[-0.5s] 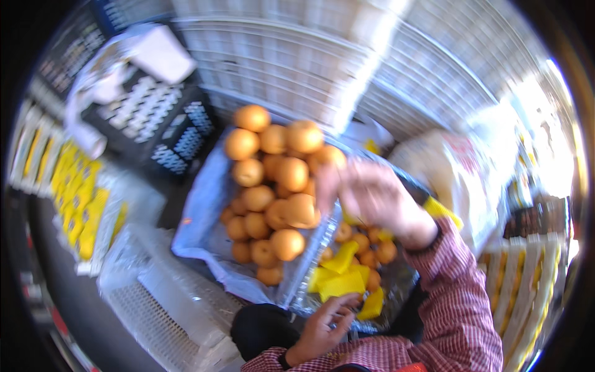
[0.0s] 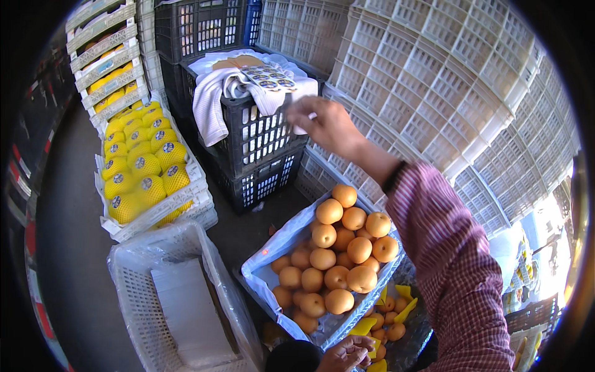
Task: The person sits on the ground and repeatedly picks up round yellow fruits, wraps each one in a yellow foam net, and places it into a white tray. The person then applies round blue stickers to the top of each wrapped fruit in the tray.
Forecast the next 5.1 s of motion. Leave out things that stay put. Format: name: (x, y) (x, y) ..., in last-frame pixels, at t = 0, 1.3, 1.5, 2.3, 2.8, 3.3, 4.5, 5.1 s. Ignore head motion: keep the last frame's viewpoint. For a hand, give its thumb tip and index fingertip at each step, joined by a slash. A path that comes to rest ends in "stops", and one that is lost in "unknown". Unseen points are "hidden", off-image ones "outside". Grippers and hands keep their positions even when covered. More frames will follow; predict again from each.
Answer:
white sheet of round blue stickers: (268, 77) (266, 95) (369, 297) outside outside outside outside outside
round blue sticker: hidden hidden (347, 249) outside outside hidden hidden hidden
round blue sticker: hidden hidden (362, 264) outside outside outside outside hidden
left hand: (360, 349)/(364, 343) (349, 352)/(353, 337) (354, 327)/(360, 309) outside outside outside outside outside
right hand: (288, 122)/(288, 114) (298, 120)/(304, 117) (398, 334)/(396, 333) outside outside outside outside outside

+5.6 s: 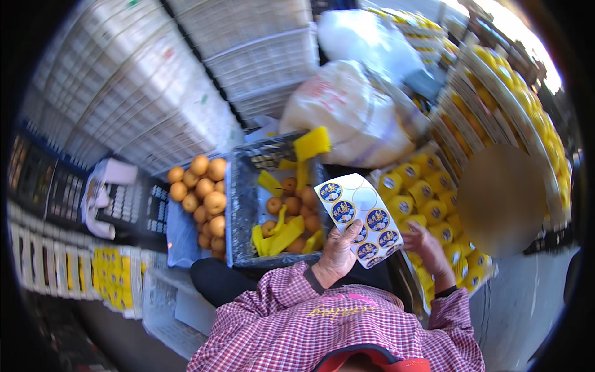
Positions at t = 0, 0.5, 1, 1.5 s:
white sheet of round blue stickers: (359, 219) (182, 206) (92, 183) hidden
left hand: (356, 219)/(360, 209) (203, 239)/(177, 232) (191, 246)/(180, 242) (189, 238)/(185, 228)
right hand: (421, 231)/(411, 224) (191, 159)/(193, 155) (105, 169)/(108, 168) (176, 192)/(176, 188)

